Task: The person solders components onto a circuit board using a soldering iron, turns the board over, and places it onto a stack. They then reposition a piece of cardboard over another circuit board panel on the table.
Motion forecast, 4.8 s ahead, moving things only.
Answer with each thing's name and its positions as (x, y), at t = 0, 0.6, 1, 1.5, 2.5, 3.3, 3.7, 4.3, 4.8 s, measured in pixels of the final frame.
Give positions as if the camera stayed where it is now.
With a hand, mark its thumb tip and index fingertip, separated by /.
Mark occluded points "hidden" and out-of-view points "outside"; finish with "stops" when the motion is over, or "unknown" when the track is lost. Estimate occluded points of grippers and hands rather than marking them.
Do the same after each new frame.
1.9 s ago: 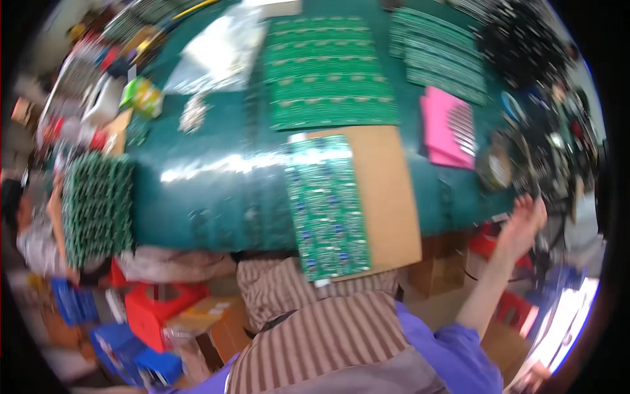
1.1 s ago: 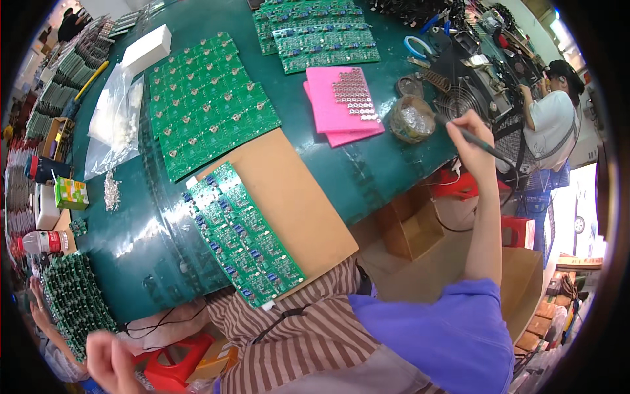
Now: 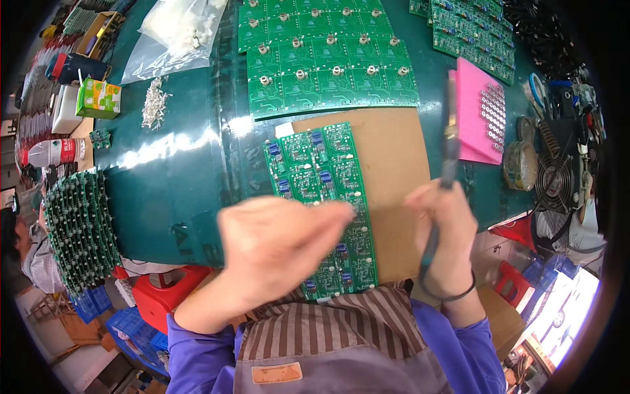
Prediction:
soldering iron: (449, 169) (422, 193) (410, 194) (406, 196) (417, 230) (408, 236) (425, 241) (410, 268) (407, 271)
left hand: (335, 217)/(340, 208) (323, 152)/(324, 145) (326, 152)/(323, 149) (326, 154)/(325, 149) (335, 191)/(337, 188) (339, 191)/(344, 183) (339, 195)/(348, 186) (347, 221)/(353, 220) (346, 227)/(354, 219)
right hand: (416, 210)/(416, 204) (425, 200)/(431, 175) (410, 200)/(416, 181) (406, 203)/(414, 186) (418, 238)/(427, 220) (408, 243)/(417, 225) (425, 248)/(435, 233) (410, 274)/(419, 258) (406, 276)/(416, 262)

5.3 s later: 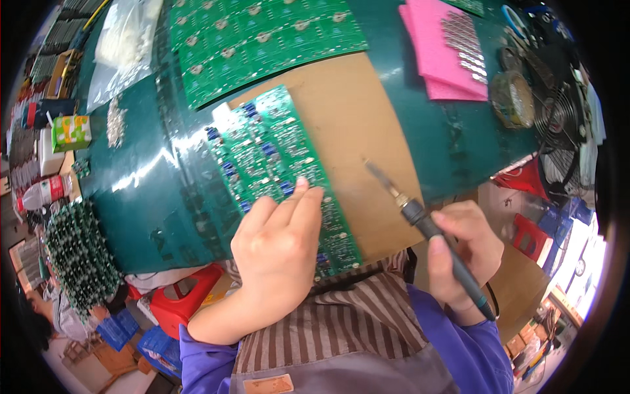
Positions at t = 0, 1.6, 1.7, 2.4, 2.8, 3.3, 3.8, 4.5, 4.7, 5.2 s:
soldering iron: (428, 229) (398, 268) (398, 268) (400, 277) (418, 294) (404, 298) (401, 299) (501, 217) (538, 175) (421, 302)
left hand: (307, 203)/(312, 194) (320, 229)/(322, 226) (319, 230)/(323, 226) (321, 233)/(325, 226) (326, 260)/(332, 256) (335, 257)/(339, 256) (332, 257)/(339, 252) (331, 259)/(333, 258) stops
right hand: (431, 235)/(439, 215) (401, 274)/(410, 261) (401, 275)/(410, 262) (402, 280)/(409, 268) (418, 297)/(426, 286) (404, 301)/(411, 292) (403, 303)/(409, 293) (507, 221)/(510, 209) (535, 178)/(538, 169) (426, 303)/(435, 291)

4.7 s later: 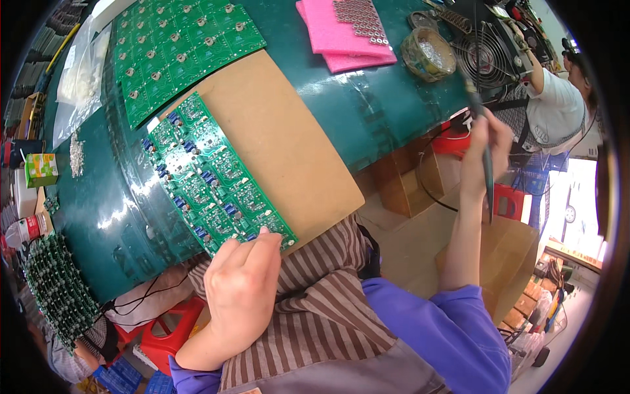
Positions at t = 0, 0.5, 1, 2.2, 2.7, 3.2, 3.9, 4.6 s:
soldering iron: (478, 113) (375, 266) (359, 265) (227, 146) (227, 147) (228, 149) (252, 182) (250, 188)
left hand: (271, 247)/(274, 242) (271, 245)/(273, 237) (274, 243)/(277, 236) (170, 149)/(162, 141) (172, 147)/(162, 140) (172, 151)/(167, 141) (188, 181)/(178, 173) (192, 183)/(182, 172)
right hand: (475, 117)/(478, 108) (382, 266)/(387, 250) (364, 266)/(366, 252) (231, 151)/(233, 129) (233, 156)/(230, 134) (234, 156)/(233, 133) (256, 188)/(256, 167) (255, 194)/(255, 176)

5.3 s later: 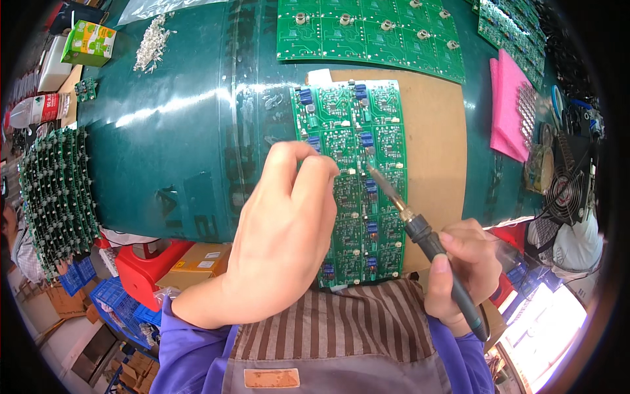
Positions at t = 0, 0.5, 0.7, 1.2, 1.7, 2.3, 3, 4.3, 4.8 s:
soldering iron: (433, 247) (414, 267) (413, 267) (407, 268) (512, 243) (479, 250) (447, 230) (458, 207) (430, 281)
thin solder wire: hidden hidden hidden hidden (333, 199) (344, 194) (356, 189) (356, 190) hidden
left hand: (325, 185)/(329, 174) (333, 210)/(336, 201) (328, 210)/(332, 202) (336, 213)/(338, 205) (313, 209)/(320, 200) (319, 200)/(323, 193) (332, 200)/(340, 192) (328, 204)/(337, 195) (325, 237)/(334, 233)
right hand: (432, 256)/(444, 239) (415, 272)/(426, 258) (415, 274)/(426, 262) (408, 276)/(419, 262) (515, 253)/(521, 242) (494, 257)/(497, 247) (462, 231)/(463, 220) (480, 204)/(478, 180) (430, 295)/(448, 279)

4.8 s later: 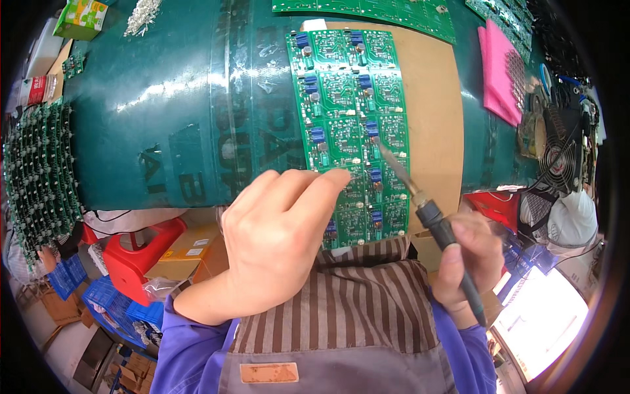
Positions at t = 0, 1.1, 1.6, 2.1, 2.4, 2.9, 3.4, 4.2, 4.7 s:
soldering iron: (442, 231) (413, 256) (411, 255) (418, 272) (412, 284) (408, 283) (407, 283) (405, 284) (482, 239)
thin solder wire: hidden hidden (355, 186) hidden hidden hidden hidden (356, 221) hidden
left hand: (323, 191)/(334, 182) (332, 195)/(342, 187) (334, 196)/(343, 187) (332, 227)/(339, 222) (340, 237)/(345, 234) (341, 234)/(346, 229) (334, 235)/(343, 228) (335, 228)/(343, 224) (331, 223)/(343, 216)
right hand: (443, 248)/(460, 226) (415, 262)/(425, 251) (413, 261)/(424, 250) (418, 280)/(430, 270) (413, 288)/(423, 281) (409, 287)/(421, 280) unknown

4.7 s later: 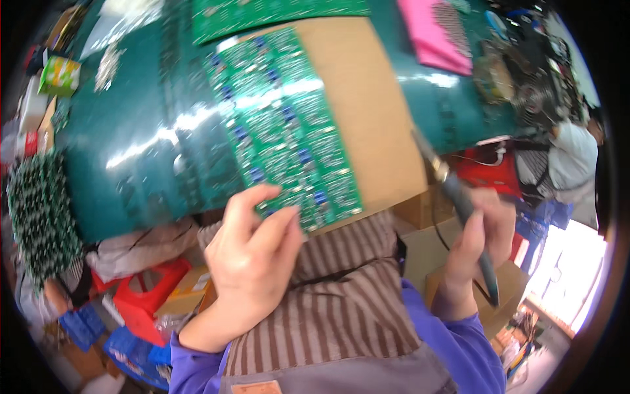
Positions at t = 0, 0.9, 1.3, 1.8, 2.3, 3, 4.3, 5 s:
soldering iron: (461, 202) (392, 268) (383, 264) (518, 138) (480, 95) (479, 80) (477, 80) (472, 83)
green circuit board panel: (282, 130) (282, 130) (282, 130) (278, 137) (280, 142) (370, 129) (346, 159) (338, 162)
left hand: (285, 221)/(290, 210) (293, 229)/(294, 223) (296, 230)/(294, 221) (273, 237)/(239, 198) (289, 253)/(250, 195) (308, 262)/(320, 200) (230, 194)/(218, 176) (231, 197)/(222, 167)
right hand: (476, 211)/(481, 196) (400, 270)/(405, 263) (392, 265)/(397, 259) (515, 133)/(516, 131) (460, 103)/(458, 101) (414, 120)/(462, 80) (427, 122)/(465, 84) (417, 132)/(460, 90)

